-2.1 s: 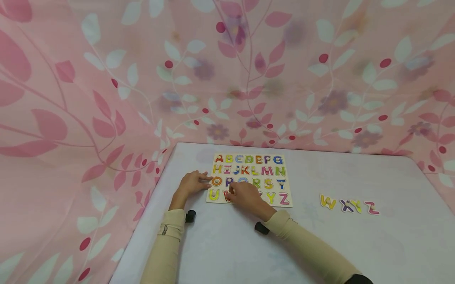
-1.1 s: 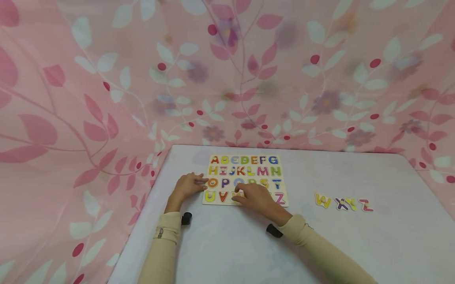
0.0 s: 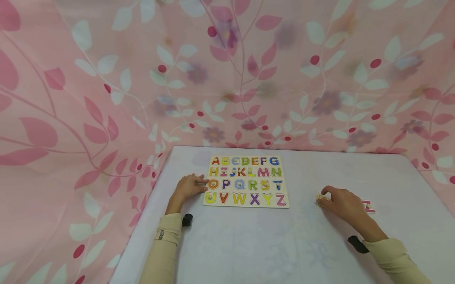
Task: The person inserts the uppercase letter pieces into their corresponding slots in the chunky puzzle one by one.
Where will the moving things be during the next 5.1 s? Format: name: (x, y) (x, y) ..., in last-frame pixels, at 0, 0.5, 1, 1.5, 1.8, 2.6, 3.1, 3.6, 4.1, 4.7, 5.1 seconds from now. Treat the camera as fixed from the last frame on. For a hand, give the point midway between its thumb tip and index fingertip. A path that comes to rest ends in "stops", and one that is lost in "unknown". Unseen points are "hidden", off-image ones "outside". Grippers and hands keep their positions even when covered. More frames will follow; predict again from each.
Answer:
yellow letter W piece: (320, 200) (321, 201) (292, 196) (252, 198) (238, 199) stops
right hand: (319, 202) (322, 204) (292, 200) (253, 200) (240, 201) (245, 198) (287, 196) (326, 201) (337, 205) (344, 208) (334, 202)

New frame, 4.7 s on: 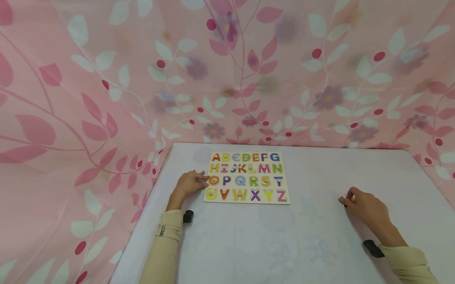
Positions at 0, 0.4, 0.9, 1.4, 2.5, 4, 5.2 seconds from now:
purple letter X piece: hidden (336, 198) (282, 192) (254, 195) stops
yellow letter Y piece: (353, 201) (353, 201) (353, 201) (353, 201) (353, 201) (350, 196) (270, 190)
right hand: (345, 203) (335, 198) (281, 192) (254, 196) (272, 193) (350, 201) (268, 196)

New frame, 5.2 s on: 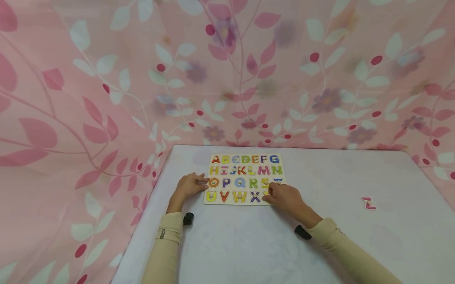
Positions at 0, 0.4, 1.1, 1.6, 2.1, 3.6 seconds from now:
pink letter Z piece: (368, 203) (368, 203) (368, 203) hidden hidden (279, 196)
right hand: (267, 198) (281, 194) (284, 194) (341, 194) (363, 204) (279, 200)

